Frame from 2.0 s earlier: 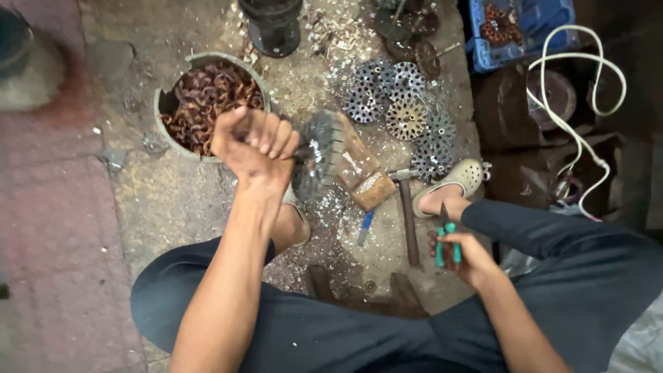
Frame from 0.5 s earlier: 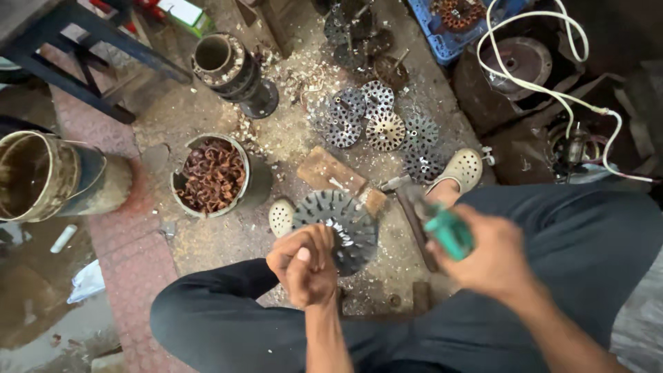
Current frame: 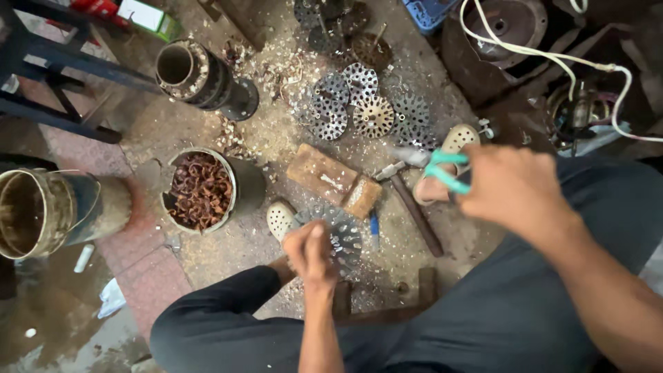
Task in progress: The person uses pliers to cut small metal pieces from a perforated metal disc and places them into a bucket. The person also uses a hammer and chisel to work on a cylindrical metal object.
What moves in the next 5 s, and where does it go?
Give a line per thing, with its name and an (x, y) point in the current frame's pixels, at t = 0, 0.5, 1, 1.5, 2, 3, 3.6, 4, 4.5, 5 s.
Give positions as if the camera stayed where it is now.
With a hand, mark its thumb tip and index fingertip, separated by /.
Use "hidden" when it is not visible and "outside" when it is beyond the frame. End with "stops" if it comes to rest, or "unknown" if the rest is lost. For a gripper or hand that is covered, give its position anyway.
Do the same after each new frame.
slotted perforated metal disc: (334, 238) (358, 163) (367, 115) (356, 119) stops
green-handled pliers: (439, 166) (449, 151) (440, 147) (444, 149) (450, 185) (122, 179) (89, 187) (111, 190) (99, 188) (98, 177)
wooden block: (334, 180) (334, 180) (334, 180) (334, 180) (334, 180) (334, 180) (318, 189) (252, 144) (280, 155) (317, 208)
left hand: (321, 230)/(319, 228) (346, 132)/(347, 146) (337, 109)/(339, 110) (130, 363)/(101, 365) (327, 341)/(312, 314) (108, 167)/(120, 179) (68, 176)/(87, 180) (86, 185)/(104, 191) (72, 178)/(96, 179) (83, 160)/(98, 168)
right hand: (458, 193)/(467, 163) (465, 179)/(474, 151) (449, 171)/(457, 145) (451, 184)/(462, 144) (456, 219)/(471, 172) (296, 192)/(304, 155) (285, 188)/(294, 157) (272, 173)/(267, 113) (296, 177)/(328, 131) (337, 230)/(341, 170)

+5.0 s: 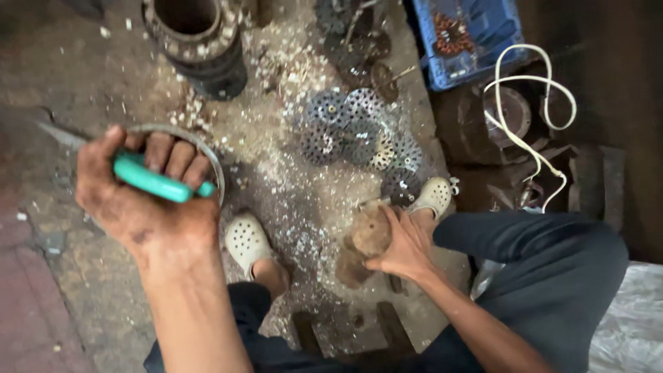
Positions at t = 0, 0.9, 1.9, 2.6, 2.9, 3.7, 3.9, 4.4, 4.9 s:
green-handled pliers: (133, 168) (162, 152) (220, 128) (238, 122) (204, 148) (362, 226) (383, 227) (389, 227) (349, 197)
wooden block: (365, 240) (293, 26) stops
hammer with wooden handle: (396, 280) (396, 280) (387, 238) (361, 252) (359, 255) hidden hidden hidden hidden
blue-handled chisel: (346, 267) (346, 267) (346, 267) (346, 263) (345, 258) (442, 219) (436, 223) (409, 210) (338, 161)
left hand: (116, 134)/(133, 152) (149, 121)/(167, 138) (210, 108)/(229, 126) (236, 98)/(240, 121) (195, 130)/(204, 138) (387, 235)/(384, 212) (410, 246)/(390, 206) (423, 245)/(408, 208) (382, 200)/(373, 175)
right hand: (369, 264)/(382, 201) (507, 59)/(494, 66) (371, 238)/(380, 239) (345, 248)/(358, 256) (349, 243)/(352, 254) (432, 204)/(431, 198) (427, 206)/(419, 196) (460, 170)/(425, 159) (396, 142)/(369, 140)

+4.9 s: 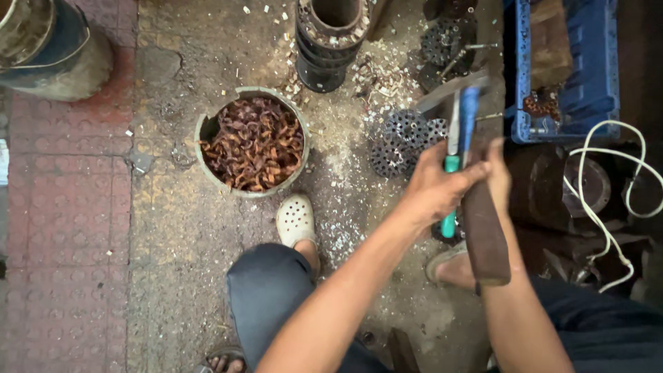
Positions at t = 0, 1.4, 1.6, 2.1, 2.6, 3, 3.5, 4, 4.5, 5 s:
green-handled pliers: (452, 166) (464, 107) (461, 111) (473, 110) (461, 113) (473, 109) (473, 109) (497, 126) (521, 143) (483, 121)
hammer with wooden handle: hidden (356, 1) (340, 12) (354, 18) (353, 33) (366, 38) (377, 46) (376, 43) (417, 56) (348, 55)
blue-handled chisel: (468, 119) (451, 44) (445, 52) (444, 53) (444, 55) hidden hidden hidden hidden (481, 69)
ribbed metal cylinder: (329, 41) (387, 43) (378, 53) (390, 53) (381, 71) (392, 68) (383, 71) (410, 60) (383, 71) (401, 69)
left hand: (489, 171)/(479, 155) (482, 99)/(472, 108) (482, 102)/(466, 124) (485, 112)/(476, 119) (477, 102)/(471, 125) (483, 104)/(474, 110) (482, 106)/(471, 110) (491, 107)/(490, 98) (527, 144)/(515, 141) (508, 121)/(496, 129)
right hand: (497, 145)/(468, 140) (370, 93)/(371, 96) (372, 98)/(374, 102) (389, 76)/(403, 68) (378, 113)/(381, 112) (414, 99)/(422, 95) (380, 110)/(381, 114) (408, 106)/(417, 100) (392, 113)/(393, 114) (417, 110)/(425, 100)

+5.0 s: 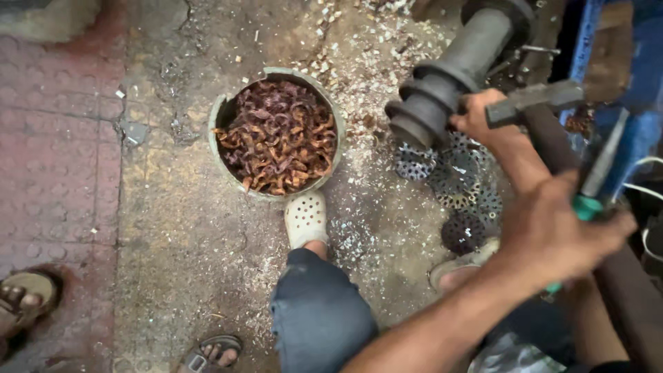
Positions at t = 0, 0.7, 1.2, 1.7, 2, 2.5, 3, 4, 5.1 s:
green-handled pliers: (587, 205) (426, 167) (382, 162) (374, 171) (410, 145) (400, 134) (353, 113) (355, 123) (350, 132)
hammer with wooden handle: (585, 218) (466, 161) (423, 168) (423, 179) (495, 205) (451, 148) (393, 113) (398, 135) (369, 129)
blue-handled chisel: (625, 161) (436, 84) (382, 105) (367, 102) (412, 90) (391, 63) (310, 42) (318, 47) (298, 50)
ribbed metal cylinder: (456, 75) (508, 236) (436, 246) (441, 262) stops
left hand: (631, 226)/(596, 216) (512, 144)/(428, 91) (433, 130)/(396, 92) (428, 140)/(385, 109) (462, 129)/(425, 110) (443, 119)/(421, 121) (379, 80)/(355, 88) (385, 84)/(358, 80) (361, 81)/(337, 90)
right hand: (458, 123)/(468, 112) (518, 251)/(514, 248) (444, 269)/(437, 263) (510, 255)/(520, 248) (377, 149)/(379, 142) (377, 137)/(376, 131) (371, 131)/(370, 126) (408, 127)/(405, 132) (378, 127)/(367, 119)

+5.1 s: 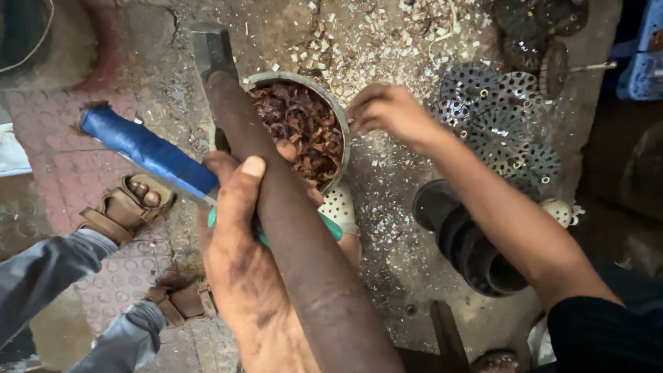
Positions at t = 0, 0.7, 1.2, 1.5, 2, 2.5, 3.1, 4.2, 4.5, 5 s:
green-handled pliers: (254, 223) (329, 205) (320, 212) (339, 216) (341, 217) (343, 221) (325, 228) (337, 212) (347, 216) (350, 212)
hammer with wooden handle: (282, 207) (283, 174) (278, 187) (292, 182) (294, 180) (298, 189) (268, 190) (280, 159) (293, 163) (296, 159)
blue-handled chisel: (155, 155) (173, 139) (160, 142) (180, 141) (182, 142) (187, 140) (167, 152) (192, 131) (209, 128) (208, 134)
small bunch of copper wire scraps: hidden (407, 106) (391, 99) (397, 99) (417, 101) (441, 92) (377, 112) (426, 92) (407, 97) (390, 95)
left hand: (247, 166)/(242, 159) (270, 152)/(275, 148) (271, 162)/(272, 155) (272, 161)/(272, 155) (272, 158)/(279, 153) (273, 160)/(276, 154) (270, 166)/(270, 160) (252, 159)/(251, 156) (268, 158)/(264, 146) (272, 156)/(266, 157)
right hand: (368, 112)/(355, 102) (374, 119)/(362, 109) (405, 103)/(409, 98) (404, 106)/(399, 94) (423, 89)/(420, 85) (455, 79)/(440, 79) (370, 117)/(372, 101) (434, 86)/(430, 83) (397, 93)/(399, 95) (386, 100)/(391, 95)

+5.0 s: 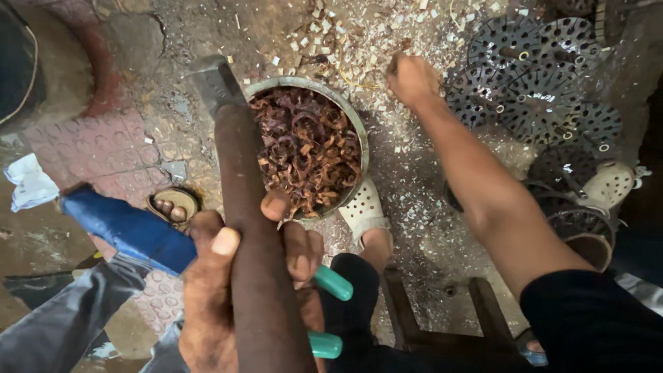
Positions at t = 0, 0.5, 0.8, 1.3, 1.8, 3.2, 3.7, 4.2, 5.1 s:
green-handled pliers: (324, 285) (335, 280) (341, 285) (346, 286) (349, 286) (366, 303) (370, 296) (371, 312) (328, 311)
hammer with wooden handle: (254, 228) (263, 215) (270, 220) (280, 214) (283, 213) (312, 248) (318, 245) (326, 271) (281, 278)
blue-handled chisel: (135, 230) (143, 217) (151, 223) (158, 216) (169, 214) (187, 212) (196, 203) (204, 219) (167, 267)
small bunch of copper wire scraps: (396, 68) (393, 67) (389, 63) (435, 41) (407, 39) (419, 82) (436, 73) (443, 86) (452, 147)
left hand: (220, 237)/(219, 230) (235, 230)/(236, 239) (242, 238)/(240, 238) (247, 235)/(250, 240) (260, 225)/(263, 232) (295, 240)/(311, 235) (300, 234)/(322, 224) (301, 246)/(331, 228) (247, 265)/(288, 247)
right hand: (392, 75)/(397, 69) (395, 71)/(387, 62) (389, 77)/(389, 69) (421, 45)/(425, 43) (402, 49)/(411, 37) (413, 86)/(418, 78) (427, 74)/(427, 75) (451, 75)/(449, 80) (445, 158)/(436, 127)

